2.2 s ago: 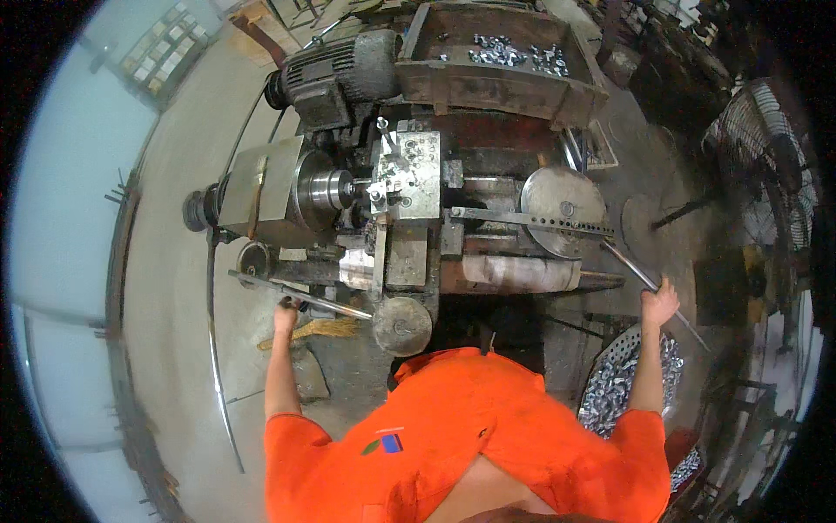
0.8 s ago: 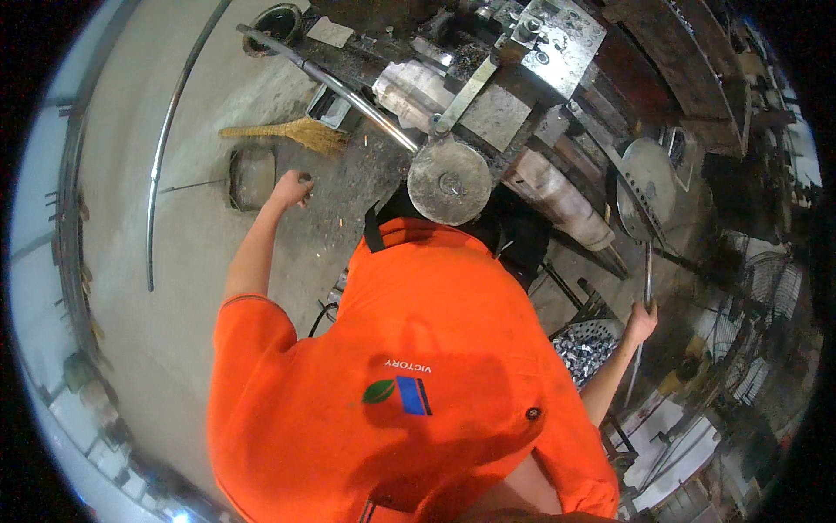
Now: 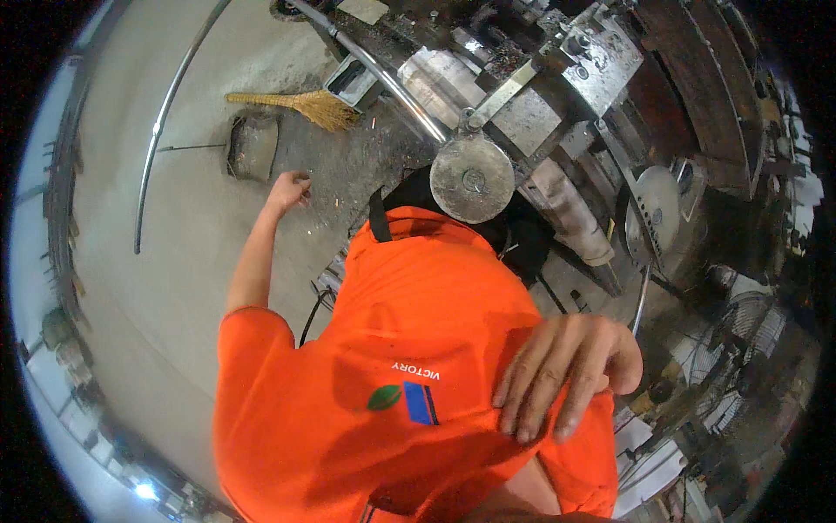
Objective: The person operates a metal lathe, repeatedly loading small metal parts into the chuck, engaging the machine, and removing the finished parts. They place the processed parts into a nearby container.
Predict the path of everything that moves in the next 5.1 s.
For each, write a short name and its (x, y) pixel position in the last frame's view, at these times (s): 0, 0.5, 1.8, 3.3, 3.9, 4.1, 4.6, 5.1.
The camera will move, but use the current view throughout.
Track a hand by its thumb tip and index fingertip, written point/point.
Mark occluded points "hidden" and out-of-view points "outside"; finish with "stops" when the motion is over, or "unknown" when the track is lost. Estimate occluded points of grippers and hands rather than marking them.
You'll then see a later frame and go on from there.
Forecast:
long curved steel clamping lever: (167, 102) (167, 102) (167, 102) (161, 145) (227, 25) (235, 21) (246, 16) (237, 3)
small shiny metal fitting: (560, 19) (560, 19) (560, 19) (550, 10) (660, 57) (721, 84) hidden hidden
left hand: (310, 182)/(309, 178) (311, 171)/(310, 168) (305, 129)/(304, 120) (231, 107)/(217, 128) (241, 67)/(238, 66) (249, 62)/(247, 63) (239, 59)/(238, 61) (220, 50)/(226, 46)
right hand: (622, 400)/(553, 429) (623, 335)/(519, 346) (495, 342)/(409, 270) (544, 16)/(536, 11) (665, 74)/(657, 69) (717, 104)/(715, 91) (696, 198)/(704, 174) (594, 353)/(597, 350)

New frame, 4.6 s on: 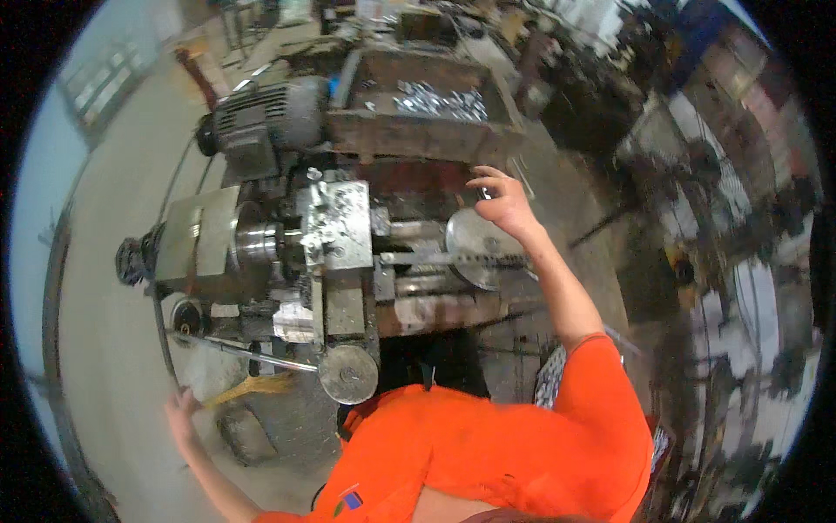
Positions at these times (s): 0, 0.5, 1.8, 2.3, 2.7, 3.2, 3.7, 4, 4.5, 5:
long curved steel clamping lever: (170, 366) (155, 350) (188, 421) (188, 421) (188, 421) (182, 409) (187, 405) (144, 400) (154, 410) (156, 411)
small shiny metal fitting: hidden hidden (414, 322) (380, 316) (361, 317) (300, 227) (301, 228) (307, 222) (292, 238) (292, 238)
left hand: (185, 388)/(186, 389) (168, 384)/(169, 378) (338, 318)/(346, 318) (364, 306)/(381, 318) (360, 331)/(347, 323) (190, 423)/(180, 415) (207, 429)/(201, 432) (147, 423)/(145, 421) (161, 426)/(159, 430) (215, 372)/(209, 371)
right hand: (486, 205)/(474, 183) (581, 351)/(582, 345) (454, 355)/(427, 341) (407, 358)/(383, 337) (388, 341)/(370, 336) (305, 246)/(306, 237) (297, 239)/(303, 232) (296, 237)/(305, 229) (280, 358)/(249, 344) (400, 454)/(346, 451)

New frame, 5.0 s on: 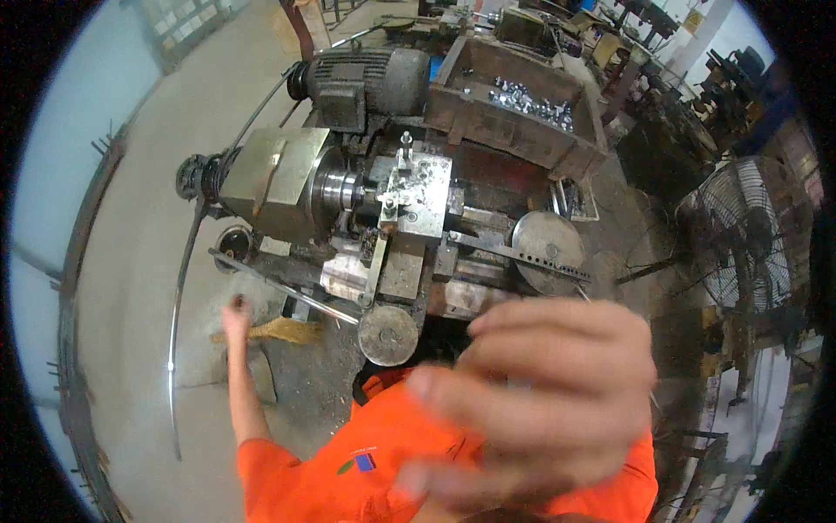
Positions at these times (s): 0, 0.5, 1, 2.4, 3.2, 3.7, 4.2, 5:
long curved steel clamping lever: (175, 320) (175, 320) (175, 320) (175, 320) (175, 320) (186, 310) (187, 311) (212, 286)
steel carriage feed lever on large disc: hidden (629, 356) (612, 362) (631, 336) (628, 342) stops
left hand: (253, 293)/(247, 291) (280, 296)/(279, 294) (245, 258)/(249, 265) (251, 263)/(261, 267) (300, 300)/(291, 297) (200, 277)/(201, 268) (182, 309)/(188, 322) (222, 302)/(221, 301)
right hand: (461, 395)/(421, 371) (592, 323)/(594, 299) (607, 376)/(616, 369) (622, 336)/(636, 327) (611, 339)/(627, 327) (454, 223)/(445, 198) (368, 214)/(371, 199) (518, 131)/(517, 110)

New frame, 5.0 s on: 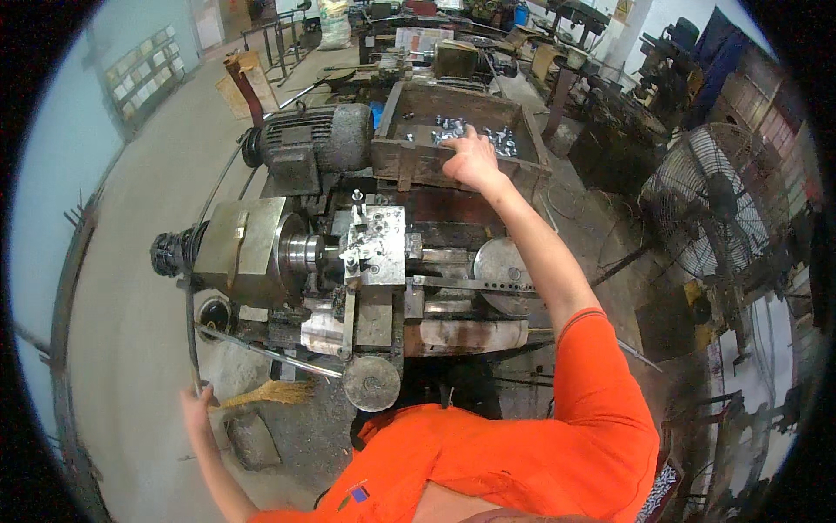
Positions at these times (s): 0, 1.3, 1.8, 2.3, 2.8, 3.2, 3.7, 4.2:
long curved steel clamping lever: (195, 373) (176, 358) (174, 354) (172, 354) (190, 372) (196, 380) (203, 391) (202, 404)
small shiny metal fitting: hidden hidden hidden (584, 397) (586, 363) (411, 268) (331, 248) (333, 243)
left hand: (207, 386)/(205, 385) (192, 388)/(197, 383) (188, 384)/(191, 380) (183, 382)/(189, 378) (201, 386)/(203, 386) (210, 394)/(204, 396) (222, 417)/(211, 420) (203, 420)/(199, 423)
right hand: (445, 170)/(440, 149) (594, 380)/(593, 374) (575, 417)/(579, 408) (582, 416)/(580, 405) (591, 369)/(582, 367) (436, 301)/(411, 287) (334, 263)/(337, 258) (326, 258)/(332, 248)

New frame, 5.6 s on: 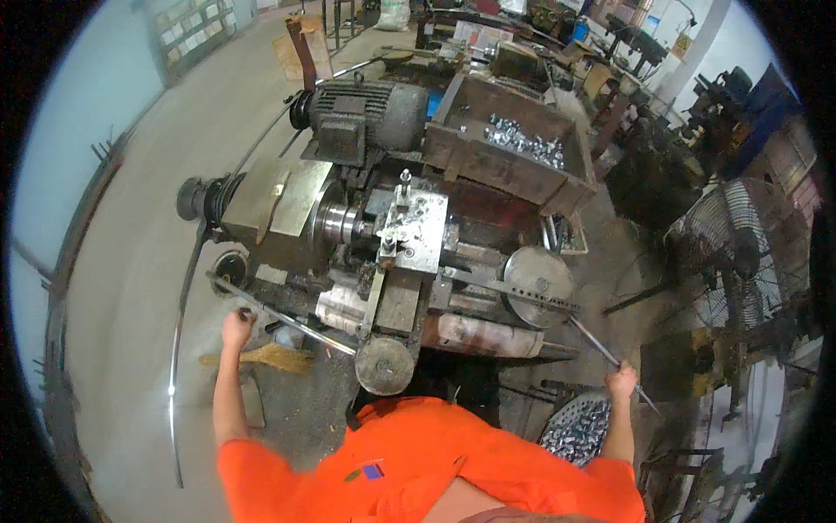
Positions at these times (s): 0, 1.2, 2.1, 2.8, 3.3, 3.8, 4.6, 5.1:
long curved steel clamping lever: (175, 346) (175, 346) (175, 346) (175, 346) (171, 332) (156, 328) (199, 337) (203, 269)
steel carriage feed lever on large disc: (618, 365) (575, 400) (614, 360) stops
small shiny metal fitting: (367, 228) (367, 228) (367, 228) (367, 228) (367, 228) (356, 227) (429, 176) hidden
left hand: (255, 316)/(249, 311) (243, 288)/(244, 293) (293, 332)/(283, 337) (230, 318)/(228, 308) (160, 339)/(167, 357) (146, 328)/(149, 343) (210, 356)/(204, 359) (213, 312)/(214, 312)
right hand: (612, 374)/(621, 362) (572, 411)/(581, 399) (583, 366)/(604, 342) (453, 393)/(413, 382) (382, 347)/(335, 327) (364, 254)/(366, 241) (427, 202)/(433, 194) (375, 169)/(381, 162)

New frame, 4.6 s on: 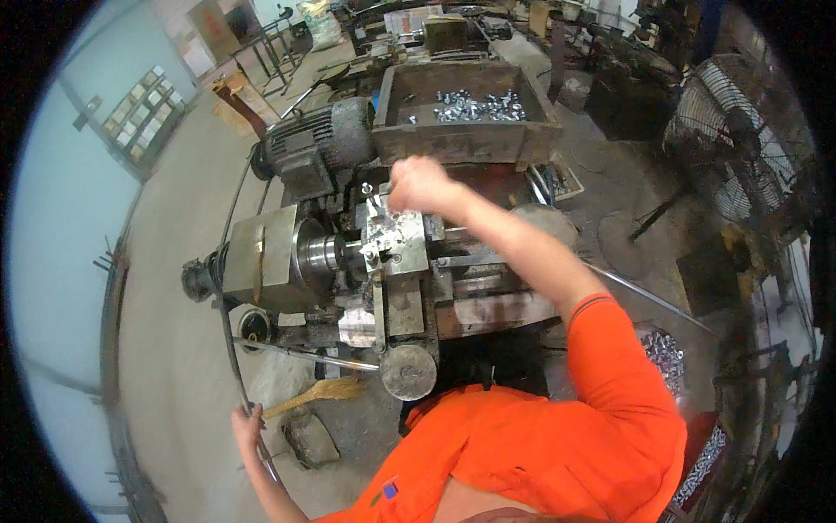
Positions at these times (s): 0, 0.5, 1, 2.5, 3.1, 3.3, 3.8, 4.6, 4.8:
long curved steel clamping lever: (243, 392) (228, 331) (224, 356) (241, 373) (252, 396) (251, 396) (252, 400) (211, 392) (221, 412)
small shiny metal fitting: hidden hidden hidden (663, 315) (353, 237) (355, 240) (341, 243) (351, 238) (344, 251)
left hand: (259, 406)/(254, 410) (251, 366)/(252, 365) (240, 381)/(243, 378) (252, 382)/(254, 384) (269, 419)/(261, 422) (272, 421)/(264, 422) (269, 422)/(261, 426) (214, 407)/(209, 403) (258, 375)/(252, 373)
right hand: (399, 202)/(405, 192) (338, 191)/(342, 182) (293, 152)/(296, 137) (670, 317)/(661, 317) (376, 253)/(365, 245) (364, 252)/(367, 243) (343, 241)/(351, 234) (357, 245)/(357, 236) (431, 245)/(423, 231)

